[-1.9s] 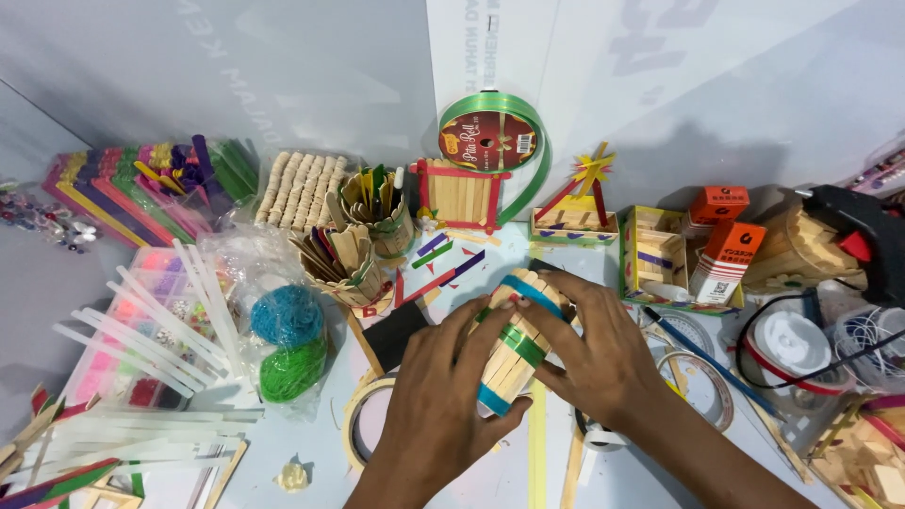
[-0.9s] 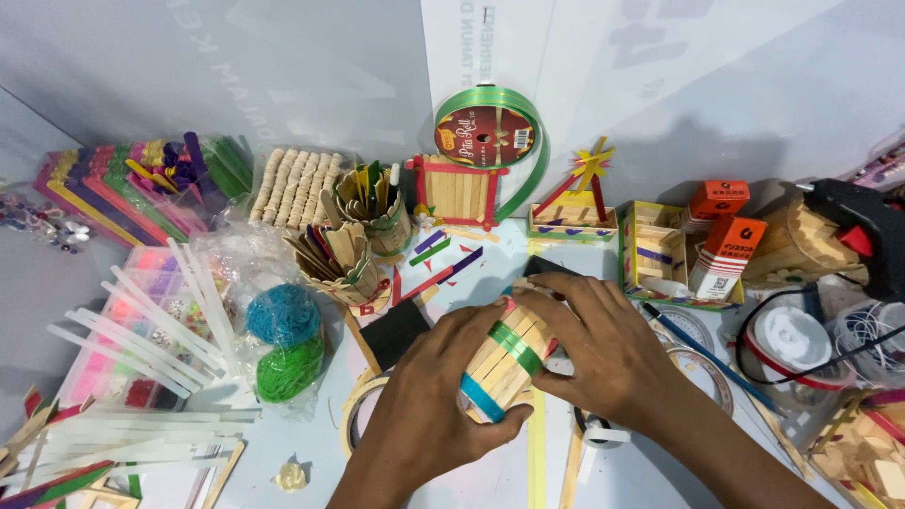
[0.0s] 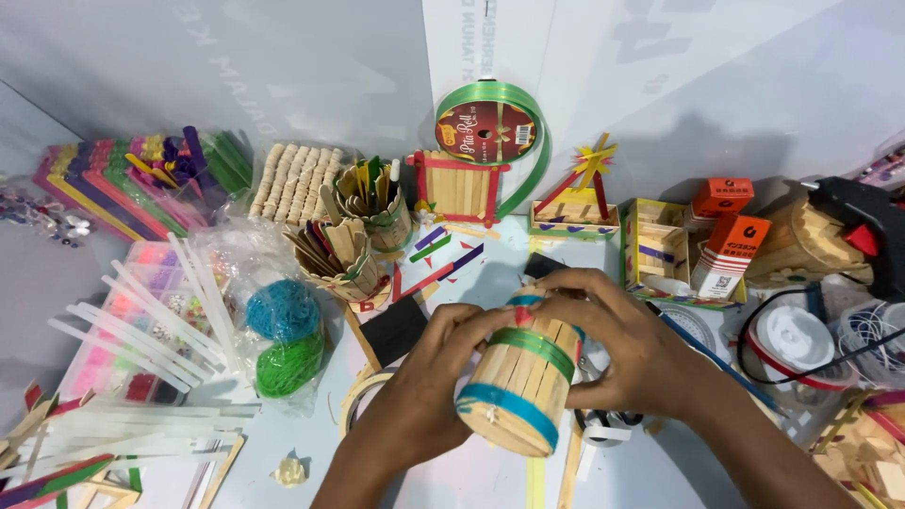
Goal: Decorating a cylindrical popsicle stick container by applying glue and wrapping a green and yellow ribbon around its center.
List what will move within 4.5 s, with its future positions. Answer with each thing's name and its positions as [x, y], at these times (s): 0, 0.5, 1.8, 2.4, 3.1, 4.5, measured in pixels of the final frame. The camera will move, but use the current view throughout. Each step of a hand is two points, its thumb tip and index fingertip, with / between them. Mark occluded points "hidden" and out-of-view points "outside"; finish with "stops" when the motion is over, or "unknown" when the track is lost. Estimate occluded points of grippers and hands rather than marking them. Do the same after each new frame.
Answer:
cylindrical popsicle stick container with blue and green ribbons: [522, 370] [514, 380] [511, 395] [511, 396] [511, 390] [525, 400]
small white glue bottle: [666, 286] [666, 286] [666, 286] [666, 286] [666, 286] [592, 342]
left hand: [494, 396]/[515, 314] [502, 387]/[511, 326] [514, 390]/[504, 337] [510, 379]/[504, 334] [516, 394]/[505, 330] [524, 388]/[518, 343]
right hand: [545, 390]/[535, 312] [533, 398]/[524, 322] [531, 407]/[519, 335] [533, 407]/[521, 336] [711, 300]/[714, 252] [604, 358]/[588, 319]

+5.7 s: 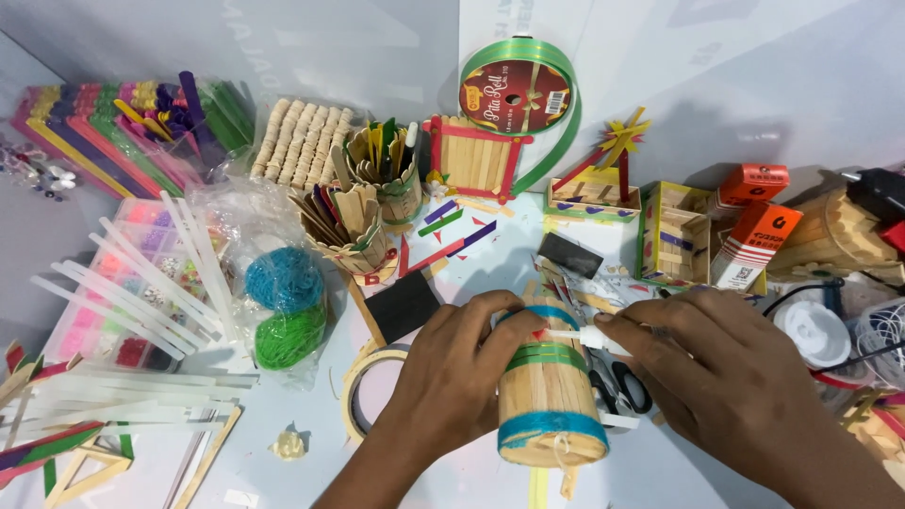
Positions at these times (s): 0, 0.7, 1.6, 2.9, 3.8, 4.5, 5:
small white glue bottle: [601, 339] [627, 324] [586, 305] [583, 306] [718, 219] hidden hidden
right hand: [633, 355]/[605, 326] [637, 344]/[623, 305] [577, 324]/[591, 296] [574, 325]/[586, 303] [705, 232]/[741, 217] [665, 264]/[695, 233] [673, 273]/[704, 227]

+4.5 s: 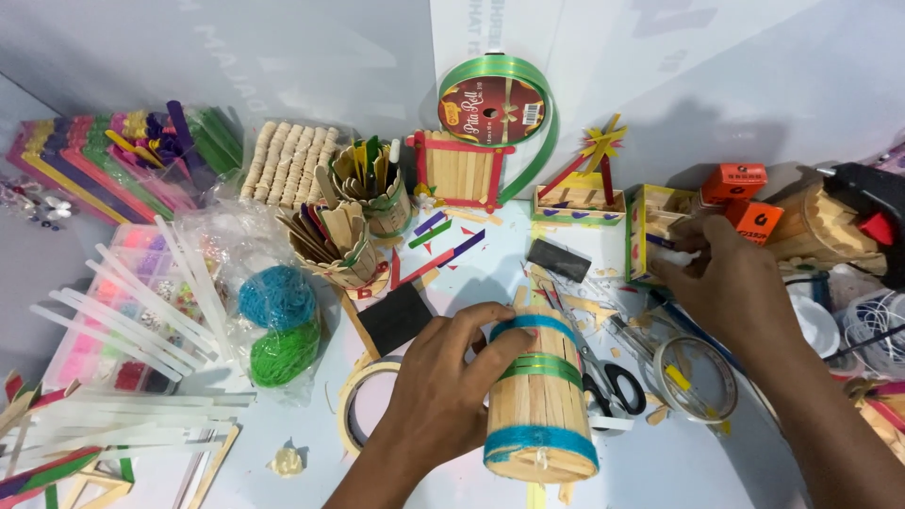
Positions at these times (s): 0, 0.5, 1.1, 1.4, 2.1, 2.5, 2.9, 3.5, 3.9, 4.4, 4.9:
cylindrical popsicle stick container with blue and green ribbons: [539, 392] [540, 397] [543, 388] [555, 376] [559, 367] [545, 366] [541, 384] [551, 370] [565, 387] [540, 358] [542, 360]
left hand: [533, 388]/[529, 330] [539, 394]/[528, 342] [532, 378]/[534, 336] [527, 374]/[556, 345] [524, 381]/[550, 360] [519, 361]/[493, 297] [546, 388]/[517, 287] [562, 433]/[509, 286] [565, 463]/[526, 300] [563, 424]/[483, 281] [566, 426]/[486, 283]
right hand: [652, 265]/[680, 233] [658, 274]/[687, 226] [606, 411]/[570, 327] [574, 389]/[599, 318] [556, 397]/[592, 308] [551, 411]/[583, 313] [552, 426]/[569, 325] [540, 434]/[556, 337] [548, 440]/[583, 336] [575, 431]/[591, 404] [570, 426]/[585, 395]

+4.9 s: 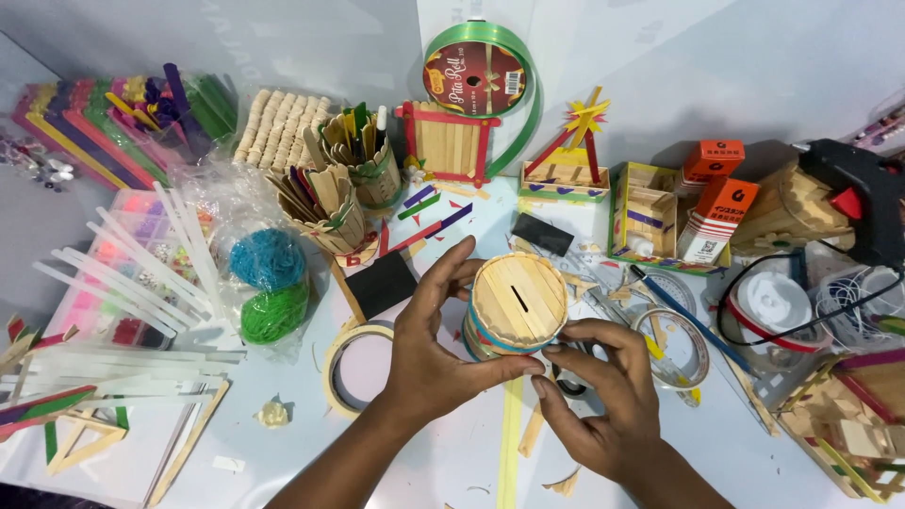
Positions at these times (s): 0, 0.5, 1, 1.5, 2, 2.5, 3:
left hand: [533, 371]/[464, 240] [530, 361]/[473, 239] [496, 316]/[500, 252] [525, 335]/[512, 266] [516, 324]/[509, 266] [512, 317]/[501, 263] [508, 314]/[502, 270]
right hand: [541, 379]/[554, 348] [513, 398]/[564, 288] [511, 387]/[561, 282] [502, 387]/[562, 280] [501, 388]/[555, 282] [496, 394]/[547, 290] [496, 394]/[541, 289]

